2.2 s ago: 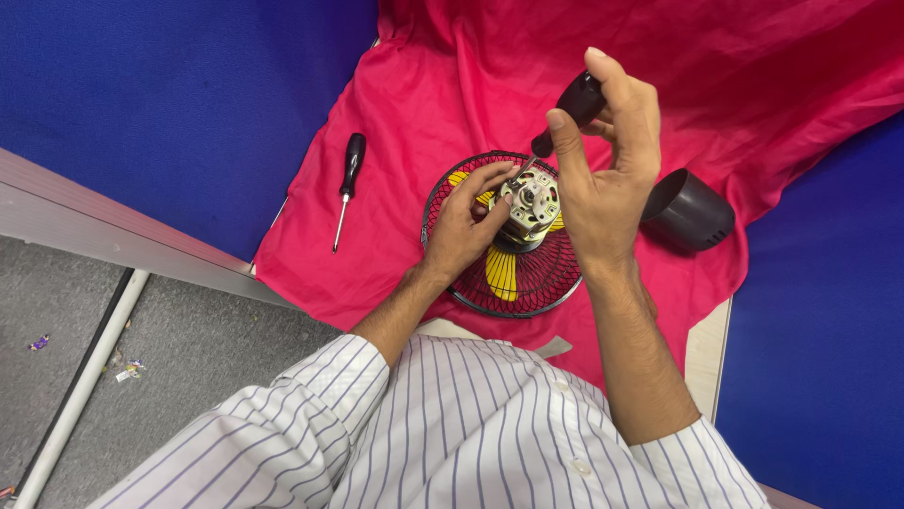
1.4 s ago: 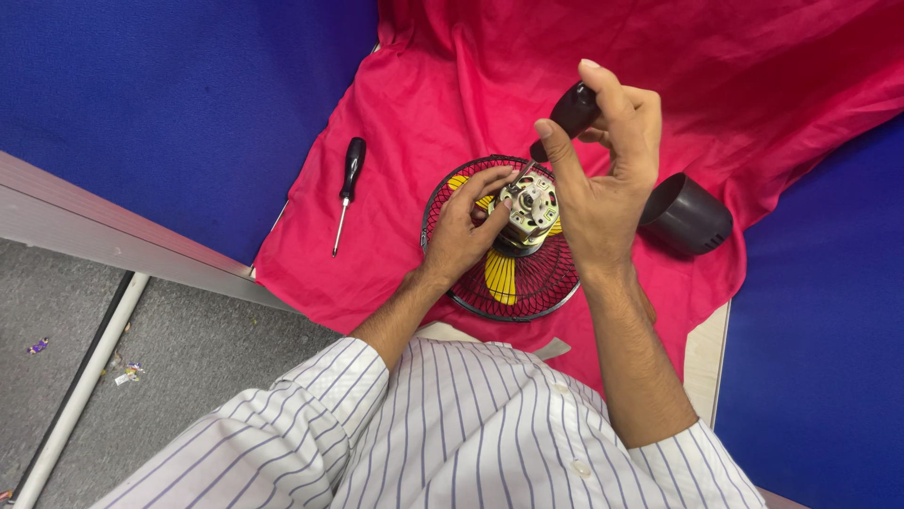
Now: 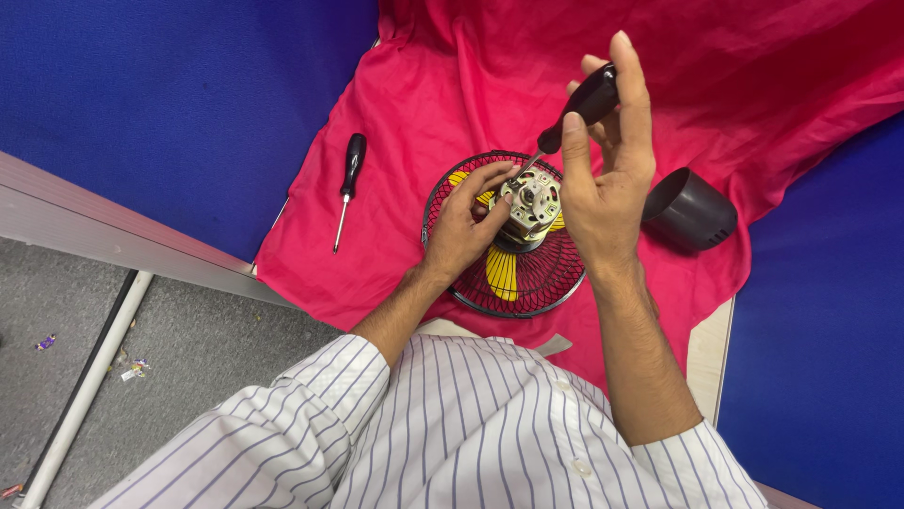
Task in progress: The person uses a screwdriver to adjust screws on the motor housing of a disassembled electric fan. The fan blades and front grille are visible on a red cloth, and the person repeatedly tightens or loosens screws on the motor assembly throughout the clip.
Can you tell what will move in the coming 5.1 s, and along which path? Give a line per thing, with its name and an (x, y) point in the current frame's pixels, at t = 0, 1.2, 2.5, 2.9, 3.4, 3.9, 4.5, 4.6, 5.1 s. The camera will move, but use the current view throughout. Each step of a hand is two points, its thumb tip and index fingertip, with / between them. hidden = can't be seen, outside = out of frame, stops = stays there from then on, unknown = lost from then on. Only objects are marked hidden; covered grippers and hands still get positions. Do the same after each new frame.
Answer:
large black-handled screwdriver: (568, 122) (619, 139) (590, 185) (555, 195) (556, 195) (556, 200) (560, 202) (560, 201) (613, 118)
left hand: (510, 199)/(508, 165) (507, 202)/(505, 169) (516, 191)/(511, 181) (510, 184)/(503, 181) (512, 178)/(506, 174) (513, 184)/(506, 179) (511, 190)/(501, 183) (513, 193)/(504, 187) (512, 190)/(515, 177)
right hand: (568, 117)/(622, 54) (624, 126)/(705, 80) (553, 182)/(579, 138) (526, 206)/(545, 165) (521, 190)/(539, 160) (523, 194)/(538, 167) (523, 198)/(537, 169) (523, 199)/(539, 170) (613, 73)/(639, 51)

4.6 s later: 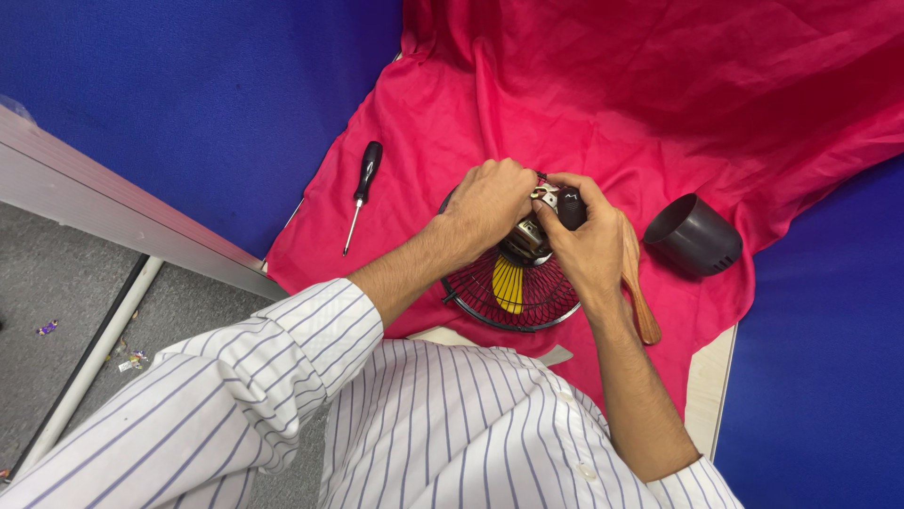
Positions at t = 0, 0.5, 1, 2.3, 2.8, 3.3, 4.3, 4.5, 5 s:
large black-handled screwdriver: (571, 208) (627, 127) (594, 140) (592, 140) (580, 130) (580, 132) (578, 123) (584, 123) (585, 128)
right hand: (535, 204)/(552, 177) (629, 86)/(654, 67) (609, 100)/(627, 87) (604, 110)/(628, 78) (599, 109)/(625, 58) (587, 110)/(630, 51) (573, 113)/(620, 56) (590, 107)/(630, 50) (583, 114)/(626, 60)

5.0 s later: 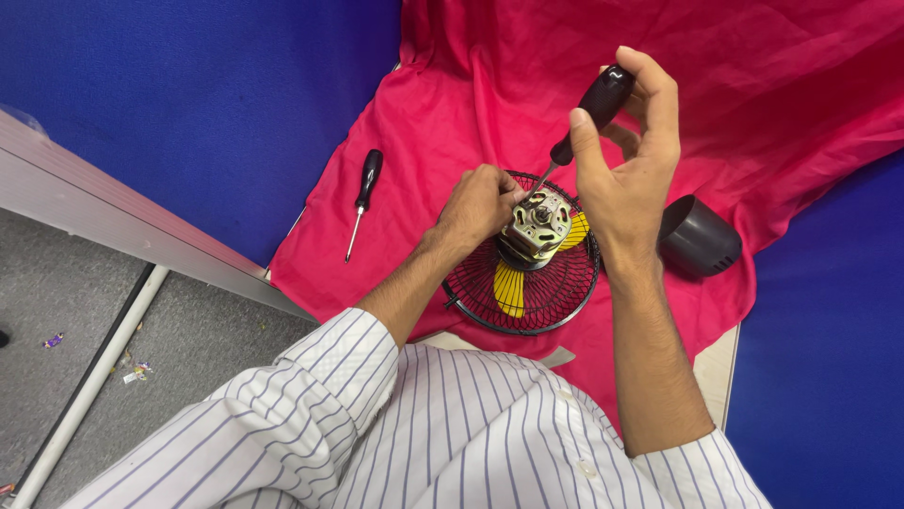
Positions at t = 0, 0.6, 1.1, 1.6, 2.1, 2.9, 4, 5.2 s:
large black-handled screwdriver: (581, 130) (585, 133) (603, 147) (599, 151) (599, 150) (586, 150) (580, 155) (578, 143)
right hand: (578, 117)/(620, 62) (597, 118)/(634, 69) (620, 132)/(667, 95) (617, 137)/(664, 101) (615, 140)/(662, 104) (590, 141)/(636, 96) (582, 137)/(613, 98) (584, 126)/(618, 79)

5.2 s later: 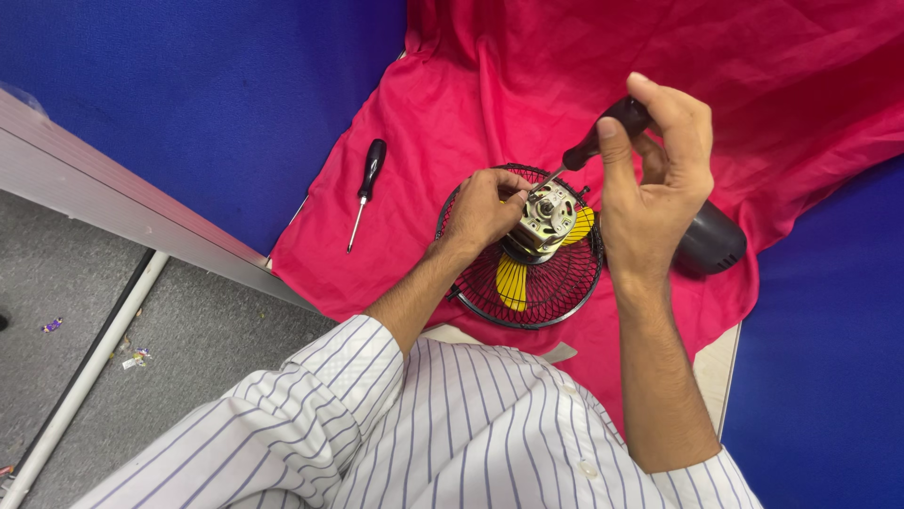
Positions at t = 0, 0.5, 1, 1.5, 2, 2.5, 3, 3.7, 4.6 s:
right hand: (600, 125)/(637, 77) (614, 127)/(646, 75) (592, 129)/(634, 87) (624, 123)/(660, 66) (609, 115)/(641, 73) (611, 111)/(641, 66) (618, 117)/(642, 71) (608, 110)/(633, 63) (619, 107)/(646, 49)

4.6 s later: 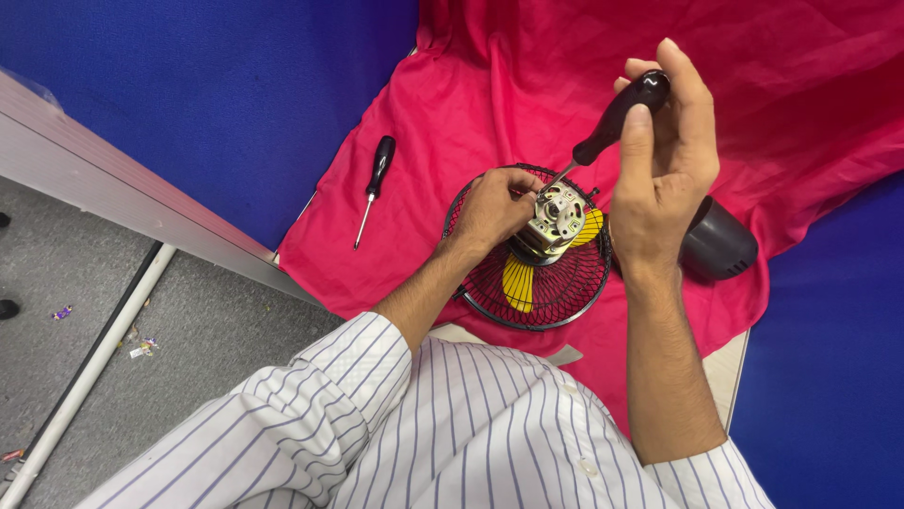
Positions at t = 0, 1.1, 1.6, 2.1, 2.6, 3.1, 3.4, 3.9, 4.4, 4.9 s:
right hand: (634, 106)/(663, 47) (634, 115)/(682, 62) (614, 113)/(662, 73) (628, 103)/(668, 57) (630, 106)/(670, 52) (638, 98)/(663, 46) (645, 98)/(665, 52) (641, 94)/(664, 62) (638, 94)/(658, 59) (651, 93)/(670, 50)

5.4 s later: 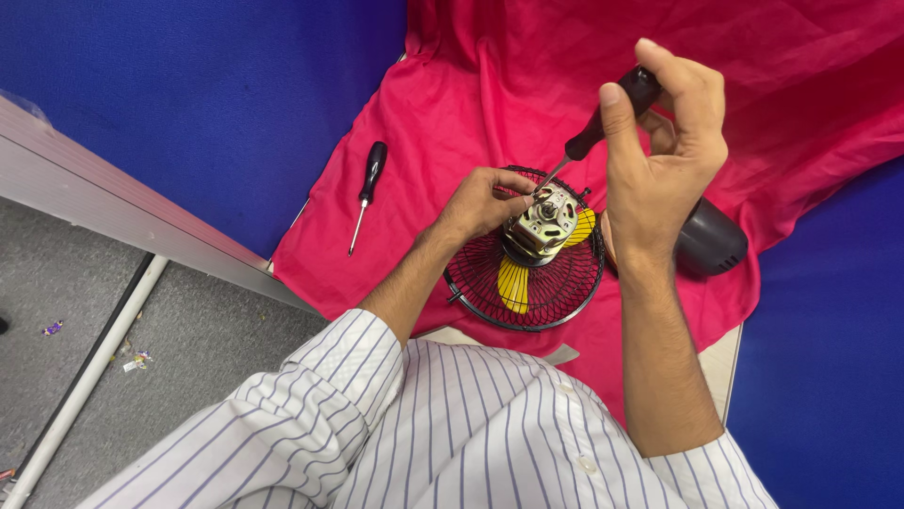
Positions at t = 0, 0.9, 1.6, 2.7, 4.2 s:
right hand: (609, 89)/(645, 44) (608, 100)/(635, 46) (619, 97)/(643, 42) (591, 98)/(628, 49) (585, 100)/(632, 47)

